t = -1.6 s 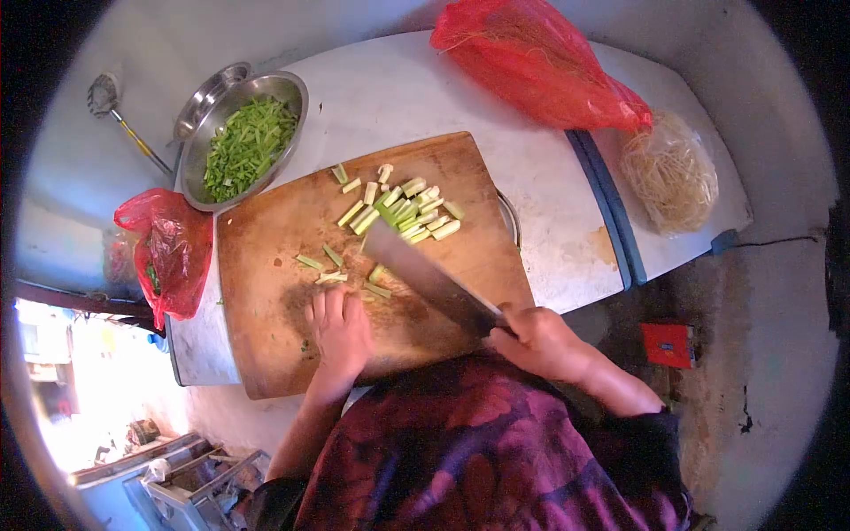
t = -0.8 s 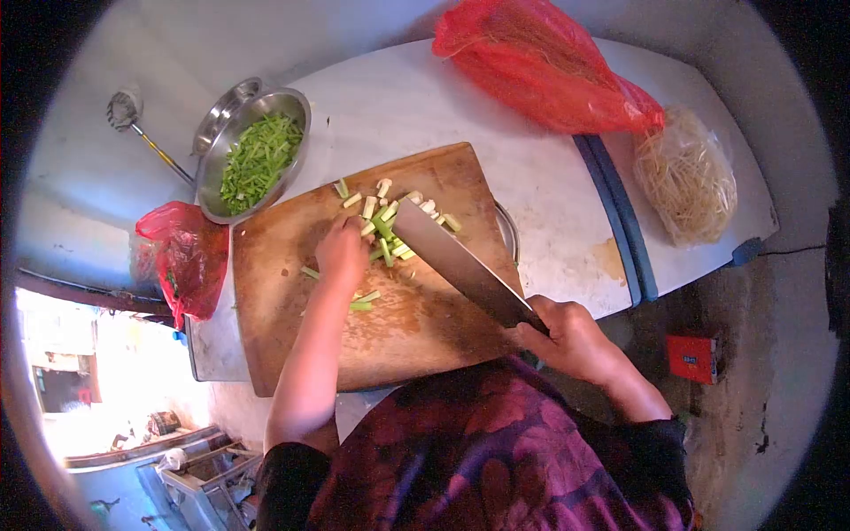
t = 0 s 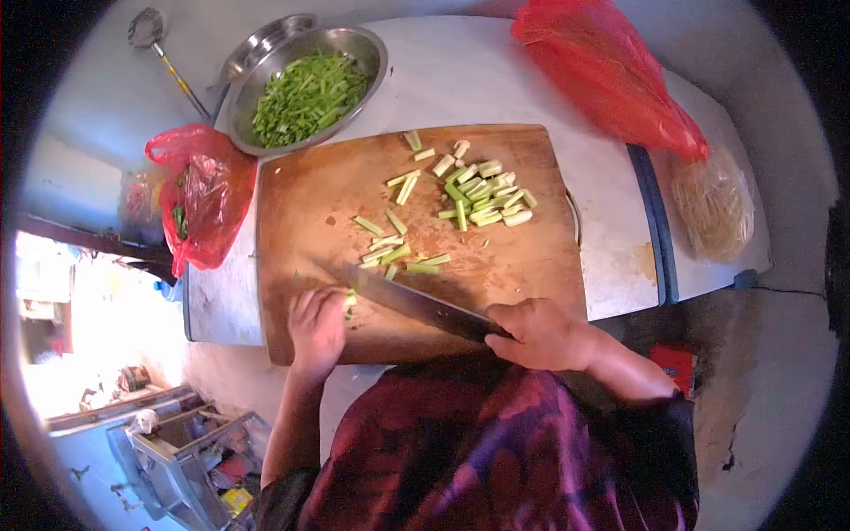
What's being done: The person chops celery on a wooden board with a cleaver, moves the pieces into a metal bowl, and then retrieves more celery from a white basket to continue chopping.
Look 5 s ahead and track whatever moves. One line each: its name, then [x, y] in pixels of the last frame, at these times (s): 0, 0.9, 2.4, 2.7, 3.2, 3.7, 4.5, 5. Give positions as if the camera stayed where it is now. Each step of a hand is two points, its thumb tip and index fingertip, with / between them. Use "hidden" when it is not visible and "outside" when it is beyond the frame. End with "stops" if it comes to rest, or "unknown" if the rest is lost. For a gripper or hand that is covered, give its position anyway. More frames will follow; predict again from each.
steel cleaver: [414, 304] [450, 297] [427, 291] [425, 295] [414, 292] [450, 246] [477, 270] [404, 310]
thick pale celery piece: [347, 297] [381, 281] [372, 279] [373, 279] [364, 274] hidden hidden hidden
pale celery piece: [406, 189] [406, 189] [406, 189] [406, 189] [406, 189] [388, 224] [357, 292] [366, 303]
left hand: [341, 308]/[346, 298] [387, 305]/[393, 294] [367, 293]/[371, 284] [366, 292]/[368, 285] [365, 292]/[368, 284] [368, 268]/[365, 267] [367, 310]/[374, 296] [367, 325]/[371, 315]
right hand: [491, 342]/[498, 325] [515, 357]/[521, 345] [494, 343]/[505, 332] [493, 350]/[503, 338] [479, 342]/[488, 328] [498, 321]/[510, 319] [540, 336]/[550, 321] [477, 353]/[486, 336]

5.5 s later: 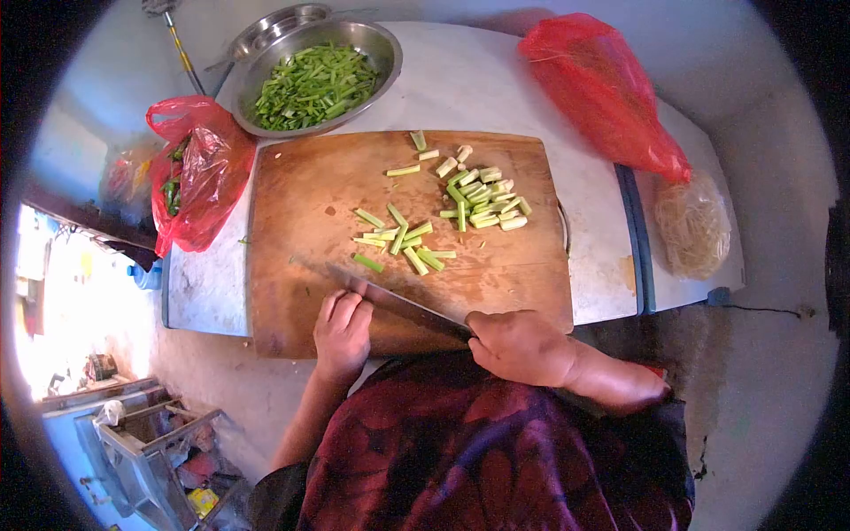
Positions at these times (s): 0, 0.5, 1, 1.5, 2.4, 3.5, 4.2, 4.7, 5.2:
steel cleaver: [398, 304] [466, 240] [568, 245] [562, 227] [497, 274] [538, 245] [500, 276] [490, 279] [486, 275]
light green celery piece: hidden hidden [458, 214] [455, 216] [452, 264] hidden hidden hidden hidden
green celery piece: [461, 216] [461, 216] [461, 216] [461, 216] [461, 216] [449, 189] [456, 264] stops
bunch of thin celery strips: [401, 242] [401, 242] [401, 234] [383, 218] stops
left hand: [363, 314]/[368, 305] [415, 295]/[408, 265] [454, 244]/[457, 225] [436, 223]/[443, 204] [437, 276]/[443, 264] [441, 199]/[436, 189] [434, 285]/[441, 274] stops
right hand: [479, 344]/[483, 334] [517, 317]/[526, 313] [580, 317]/[584, 320] [585, 303]/[587, 306] [553, 325]/[558, 313] [573, 314]/[575, 315] [551, 333]/[556, 322] [549, 338]/[555, 328] [539, 332]/[546, 325]

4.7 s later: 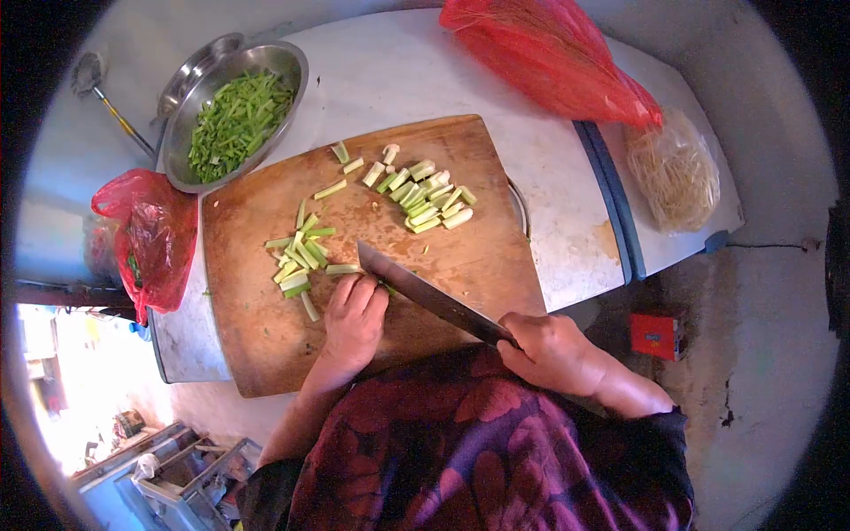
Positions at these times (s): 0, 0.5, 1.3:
steel cleaver: [428, 293] [425, 288] [482, 233]
left hand: [379, 306]/[380, 294] [384, 300]/[382, 295] [335, 163]/[346, 145]
right hand: [503, 347]/[510, 334] [493, 341]/[502, 330] [540, 308]/[549, 301]

